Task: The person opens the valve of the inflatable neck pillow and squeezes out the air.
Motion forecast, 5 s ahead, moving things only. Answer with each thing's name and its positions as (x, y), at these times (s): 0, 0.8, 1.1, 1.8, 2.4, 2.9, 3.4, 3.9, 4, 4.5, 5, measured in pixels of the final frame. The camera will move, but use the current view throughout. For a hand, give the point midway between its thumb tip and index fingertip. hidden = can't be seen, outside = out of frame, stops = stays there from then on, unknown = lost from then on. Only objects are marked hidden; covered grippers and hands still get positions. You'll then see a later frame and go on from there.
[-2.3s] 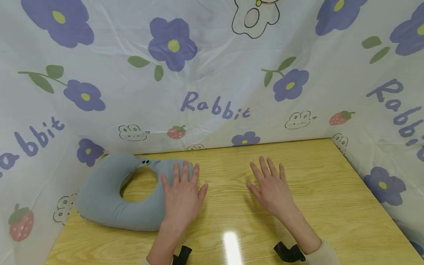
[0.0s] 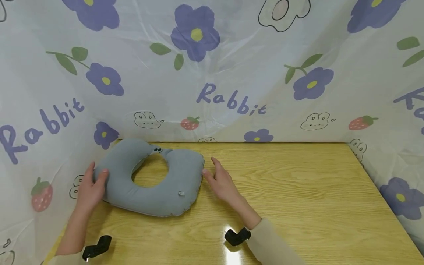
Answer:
gray inflatable neck pillow: (146, 194) (147, 194) (149, 195) (159, 195) (169, 196) (176, 197) (181, 196) (185, 196) (187, 197) (196, 196) (200, 196)
left hand: (96, 165) (97, 166) (98, 167) (109, 173) (118, 173) (125, 174) (131, 175) (136, 175) (137, 175) (148, 175) (152, 175)
right hand: (203, 162) (195, 163) (196, 163) (205, 161) (214, 162) (220, 162) (225, 161) (230, 162) (232, 162) (240, 161) (244, 161)

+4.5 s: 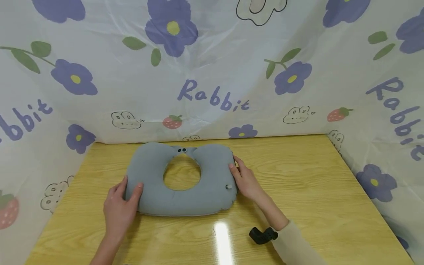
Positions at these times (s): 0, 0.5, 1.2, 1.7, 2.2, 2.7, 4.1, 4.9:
gray inflatable neck pillow: (182, 197) (185, 196) (196, 195) (203, 195) (214, 197) (221, 198) stops
left hand: (129, 179) (133, 179) (145, 179) (152, 179) (165, 183) (168, 185) (191, 178) (190, 175)
right hand: (225, 159) (230, 158) (240, 157) (246, 156) (257, 157) (265, 156) (263, 181) (267, 174)

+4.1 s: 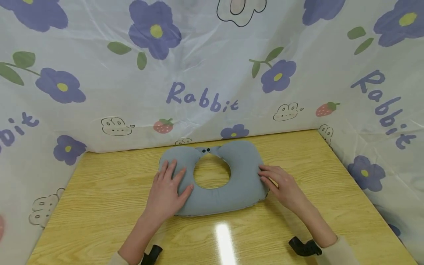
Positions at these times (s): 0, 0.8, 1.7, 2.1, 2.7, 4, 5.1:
left hand: (183, 177) (182, 175) (178, 172) (177, 160) (182, 147) (183, 155) (181, 160)
right hand: (254, 177) (258, 170) (248, 162) (238, 154) (226, 145) (224, 151) (229, 156)

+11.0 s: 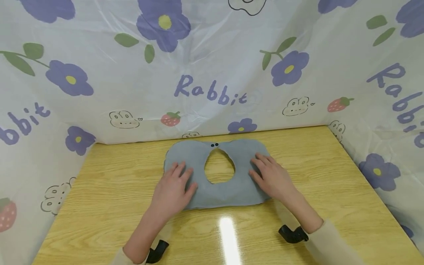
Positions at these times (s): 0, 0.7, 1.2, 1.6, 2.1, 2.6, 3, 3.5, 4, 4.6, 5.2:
left hand: (189, 176) (189, 178) (188, 178) (189, 182) (189, 184) (188, 184) (188, 185) (189, 191) (189, 193) (192, 191) (201, 194)
right hand: (244, 165) (243, 167) (245, 167) (247, 170) (246, 171) (246, 171) (247, 173) (248, 179) (248, 181) (247, 179) (240, 186)

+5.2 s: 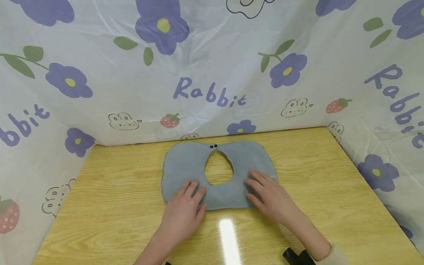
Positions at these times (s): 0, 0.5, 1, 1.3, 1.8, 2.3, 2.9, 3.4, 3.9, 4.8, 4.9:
left hand: (201, 195) (202, 197) (206, 196) (211, 199) (214, 206) (214, 209) (209, 187) (194, 151) (190, 146) (190, 149) (190, 149)
right hand: (239, 188) (240, 190) (236, 189) (229, 192) (225, 198) (226, 200) (226, 181) (234, 148) (231, 147) unknown

